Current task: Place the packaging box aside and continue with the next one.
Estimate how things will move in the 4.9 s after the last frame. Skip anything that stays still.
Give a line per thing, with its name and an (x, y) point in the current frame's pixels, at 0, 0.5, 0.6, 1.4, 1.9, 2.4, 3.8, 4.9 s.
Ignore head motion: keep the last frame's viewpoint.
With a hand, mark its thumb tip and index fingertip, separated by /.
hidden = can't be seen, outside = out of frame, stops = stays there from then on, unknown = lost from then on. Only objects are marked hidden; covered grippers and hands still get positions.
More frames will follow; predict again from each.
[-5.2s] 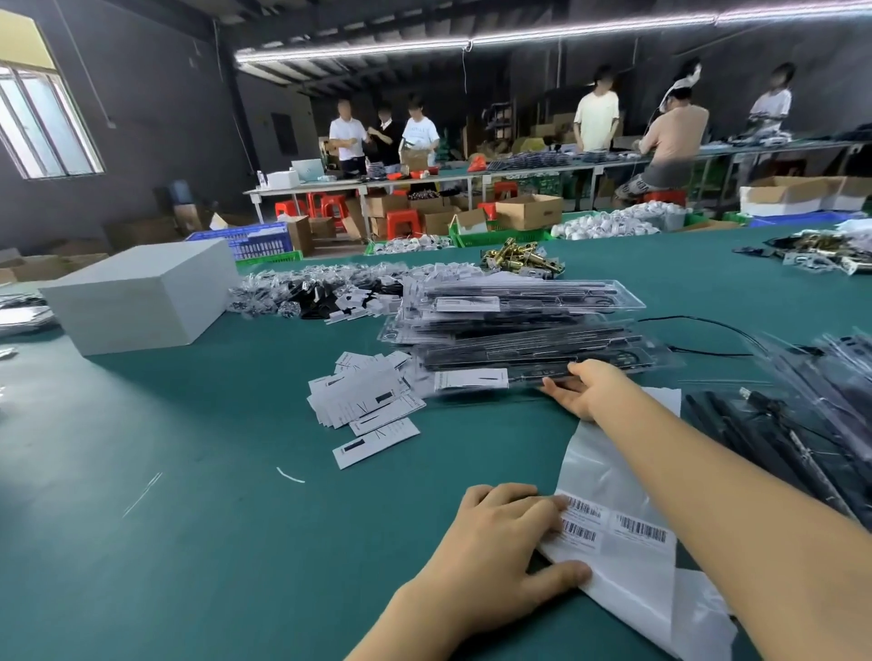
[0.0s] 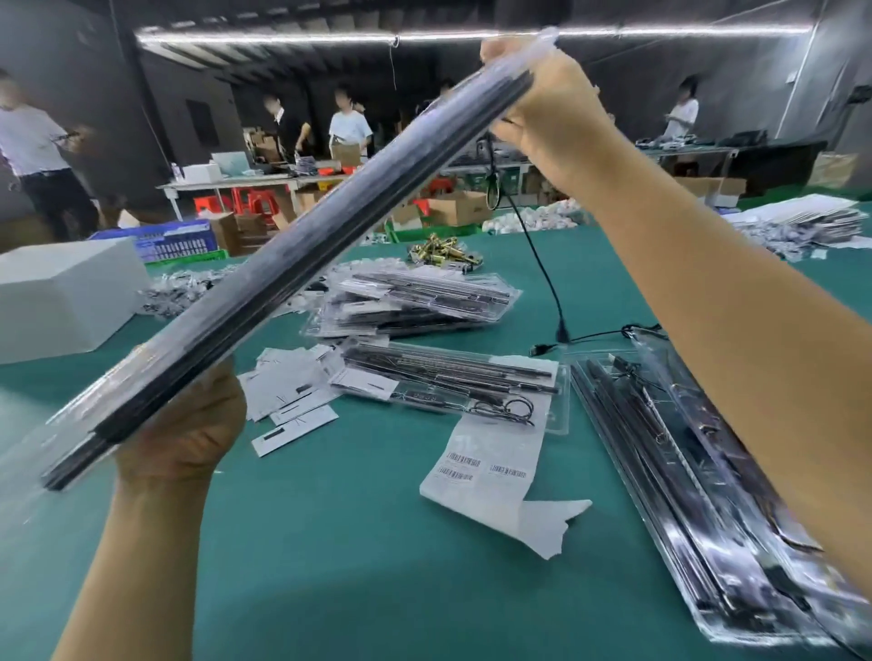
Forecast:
clear blister pack of black rods: hidden (263, 241) (252, 254) (348, 342) (351, 360) (336, 362) (491, 373) (488, 375)
black USB cable: hidden (501, 417) (437, 412) (319, 389) (375, 401) (247, 431) (308, 423) (434, 406)

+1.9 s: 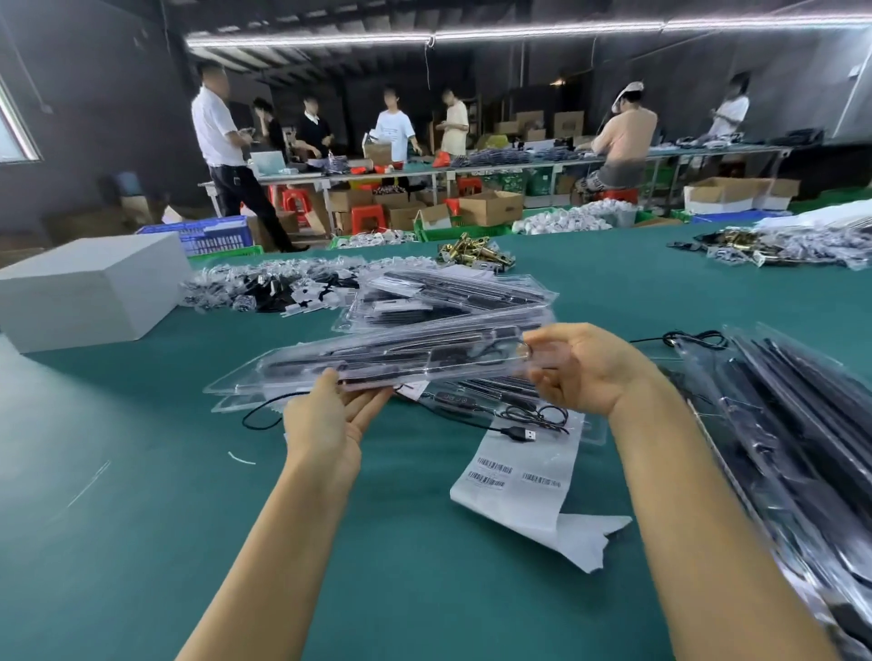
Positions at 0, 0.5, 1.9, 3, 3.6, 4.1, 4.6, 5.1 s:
clear blister pack of black rods: (388, 358) (376, 360) (528, 378) stops
black USB cable: (409, 401) (283, 425) (342, 419) (469, 409) (433, 401) (401, 382) (417, 395) (420, 385)
left hand: (336, 371)/(352, 374) (325, 378)/(347, 383) (324, 366)/(330, 359) (426, 394)/(430, 367) (404, 380)/(400, 376) (367, 368)/(384, 364) (364, 364)/(375, 391) (374, 373)/(390, 367)
right hand: (514, 340)/(514, 350) (381, 348)/(385, 377) (532, 385)/(533, 389) (451, 400)/(432, 394) (418, 402)/(417, 390) (420, 378)/(424, 402) (422, 396)/(407, 409) (418, 390)/(404, 398)

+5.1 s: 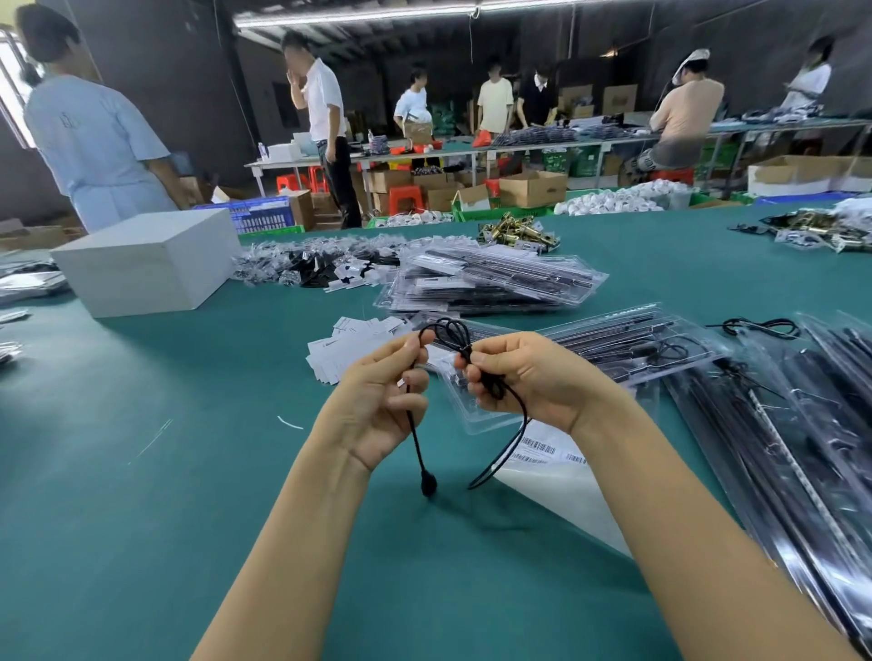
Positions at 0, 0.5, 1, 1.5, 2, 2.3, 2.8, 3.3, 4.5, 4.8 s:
black USB cable: (466, 358) (444, 358) (443, 356) (438, 367) (412, 374) (405, 378) (424, 386) (451, 391) (450, 397) (451, 403)
left hand: (422, 343)/(437, 338) (423, 341)/(434, 341) (439, 341)/(462, 345) (436, 344)/(457, 347) (401, 345)/(423, 344) (388, 342)/(410, 342) (424, 353)/(444, 359) (457, 369)/(474, 382) (464, 380)/(470, 388) (456, 393)/(456, 401)
right hand: (463, 364)/(450, 370) (442, 356)/(420, 363) (442, 364)/(430, 372) (434, 366)/(434, 383) (413, 406)/(438, 419) (419, 411)/(428, 411) (471, 409)/(474, 404) (468, 393)/(470, 367) (467, 385)/(459, 364) (461, 389)/(450, 396)

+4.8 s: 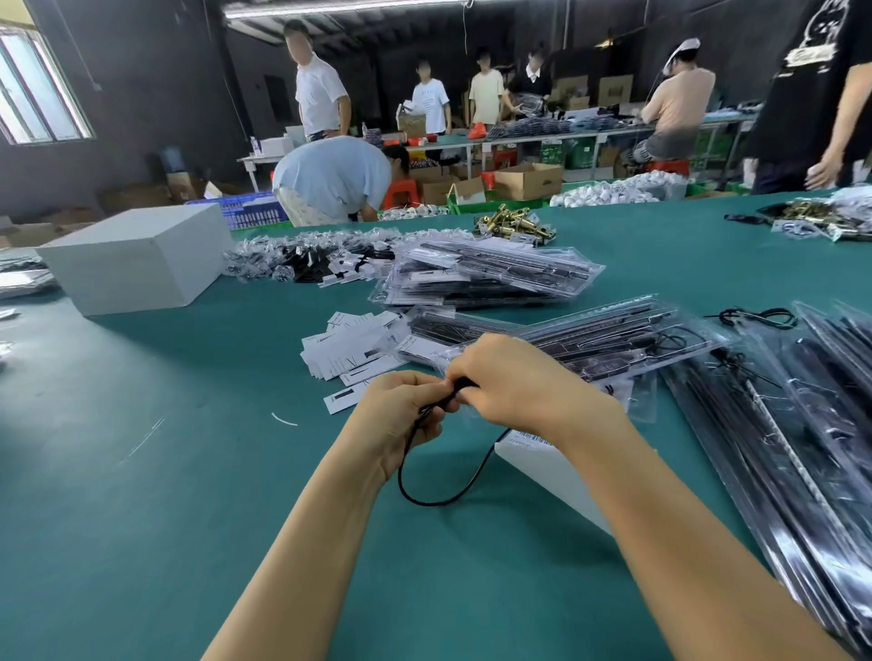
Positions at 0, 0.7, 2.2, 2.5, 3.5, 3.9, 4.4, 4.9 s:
black USB cable: (447, 398) (449, 361) (464, 403) (458, 397) (460, 389) (410, 382) (453, 406) (472, 413)
left hand: (452, 388)/(452, 396) (419, 384)/(431, 393) (461, 357)/(468, 370) (457, 351)/(459, 366) (459, 368)/(470, 385) (411, 350)/(421, 350) (469, 379)/(482, 383) (486, 394)/(494, 406)
right hand: (457, 383)/(446, 390) (473, 357)/(459, 354) (453, 412)/(450, 404) (452, 407)/(439, 396) (453, 406)/(433, 404) (458, 432)/(456, 441) (493, 430)/(488, 426) (497, 420)/(506, 414)

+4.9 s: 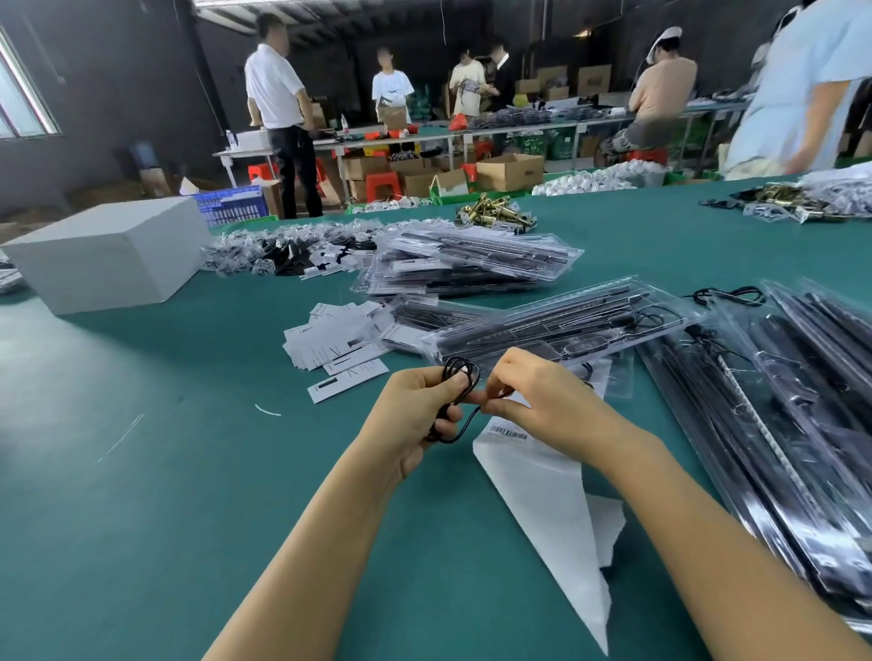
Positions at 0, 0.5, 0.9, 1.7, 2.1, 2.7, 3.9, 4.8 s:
clear blister pack of black rods: (561, 327) (561, 327) (561, 327) (561, 327) (561, 327) (561, 327) (554, 335) (490, 351)
black USB cable: (454, 395) (474, 401) (476, 397) (474, 399) (488, 400) (474, 401) (533, 382) (526, 386)
left hand: (467, 375)/(476, 387) (482, 387)/(491, 405) (477, 389)/(480, 416) (455, 376)/(452, 386) (481, 393)/(501, 397) (455, 394)/(463, 392) (417, 416)/(437, 409) (410, 369)/(386, 395)
right hand: (479, 400)/(487, 394) (491, 385)/(496, 382) (500, 385)/(484, 374) (475, 401)/(449, 361) (496, 395)/(480, 377) (461, 403)/(462, 388) (522, 386)/(535, 394) (514, 398)/(515, 401)

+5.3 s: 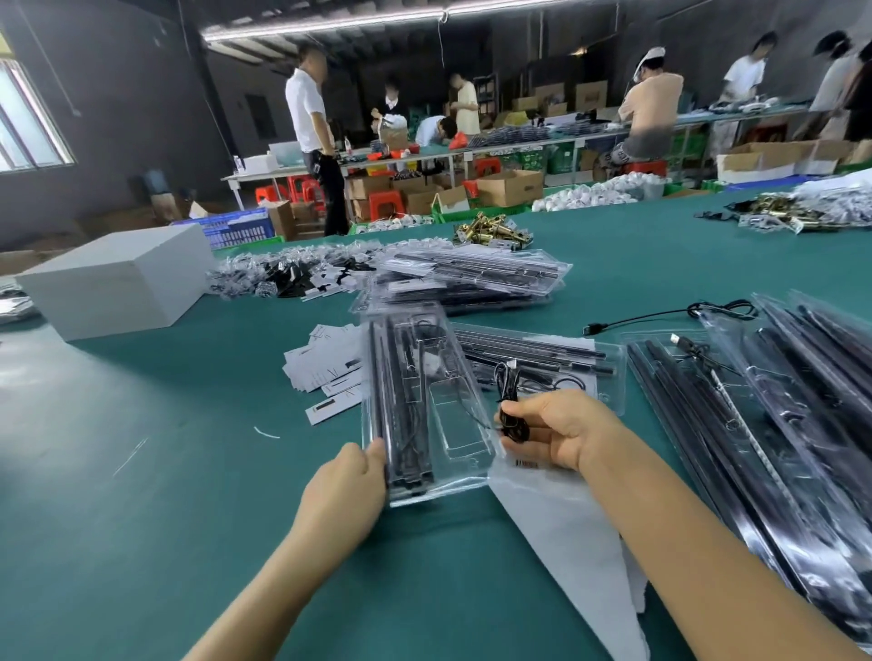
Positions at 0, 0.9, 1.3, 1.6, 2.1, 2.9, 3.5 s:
black USB cable: (511, 403) (523, 394) (515, 386) (510, 391) (496, 412) (502, 421) (477, 408)
left hand: (375, 432)/(366, 476) (534, 455)/(524, 410) (510, 441)/(487, 460) (500, 433)/(482, 456) (497, 434)/(479, 459) (514, 445)/(494, 454) (521, 451)/(511, 446)
right hand: (499, 419)/(501, 422) (517, 404)/(517, 395) (517, 397)/(520, 397) (512, 399)/(518, 414) (501, 418)/(509, 433) (513, 437)/(502, 411) (508, 439)/(503, 435)

